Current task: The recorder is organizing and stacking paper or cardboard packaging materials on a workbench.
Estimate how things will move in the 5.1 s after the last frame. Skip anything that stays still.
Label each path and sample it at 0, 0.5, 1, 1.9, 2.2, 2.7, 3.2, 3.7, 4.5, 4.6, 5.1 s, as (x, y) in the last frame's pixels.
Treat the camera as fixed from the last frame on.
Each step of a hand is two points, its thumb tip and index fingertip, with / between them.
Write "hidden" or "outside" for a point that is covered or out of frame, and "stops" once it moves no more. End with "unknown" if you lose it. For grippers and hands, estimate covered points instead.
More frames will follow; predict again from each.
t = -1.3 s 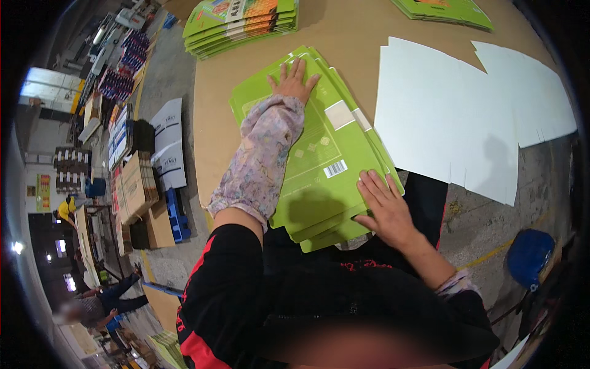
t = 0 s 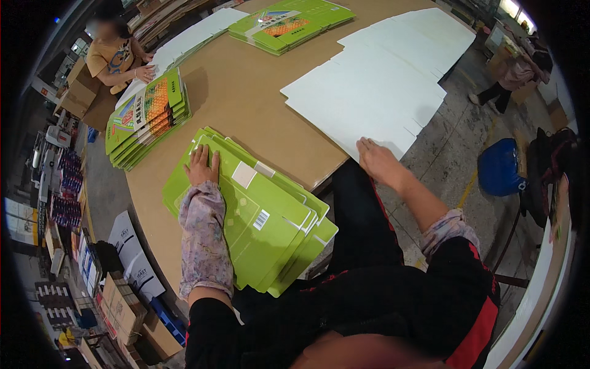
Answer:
green and white carton blank: (364, 101) (301, 113) (241, 167) (219, 221) (227, 211) (221, 221) (233, 212) (233, 212) hidden hidden hidden
green and white carton blank: hidden hidden (348, 107) (348, 107) (348, 107) (348, 107) (348, 107) (338, 101) (212, 212) (218, 217) (233, 209)
left hand: (216, 154)/(205, 146) (236, 154)/(215, 142) (185, 158)/(187, 155) unknown
right hand: (360, 158)/(360, 143) (372, 117)/(353, 101) (303, 162)/(294, 164) (269, 193)/(265, 169) (252, 182)/(258, 155) (248, 233)/(235, 196) (339, 168)/(341, 130) (352, 105)/(348, 105) (260, 197)/(242, 180) (259, 210)/(242, 192) (273, 209)/(266, 195)

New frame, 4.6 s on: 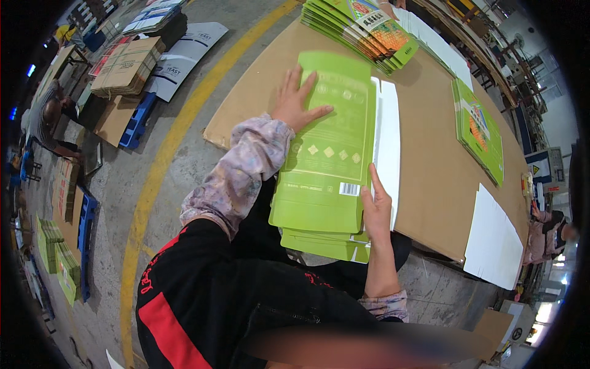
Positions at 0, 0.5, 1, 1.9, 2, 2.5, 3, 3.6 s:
stack of folded green cartons: (321, 245) (321, 245) (321, 245) (321, 245) (321, 245) (337, 173) (361, 200) (505, 141)
green and white carton blank: (332, 148) (337, 156) (332, 157) (329, 157) (331, 156) (329, 146) (365, 187) (491, 128)
left hand: (327, 105)/(311, 73) (362, 159)/(368, 134) (360, 159)/(369, 134) (352, 186)/(367, 159) (344, 196)/(361, 172) (314, 131)/(285, 101) (351, 165)/(333, 149) (440, 155)/(428, 82)
right hand: (362, 191)/(370, 167) (362, 201)/(367, 187) (365, 177)/(385, 156) (328, 239)/(352, 214) (339, 231)/(356, 210) (366, 176)/(398, 164) (377, 235)/(387, 227) (464, 212)/(478, 204)

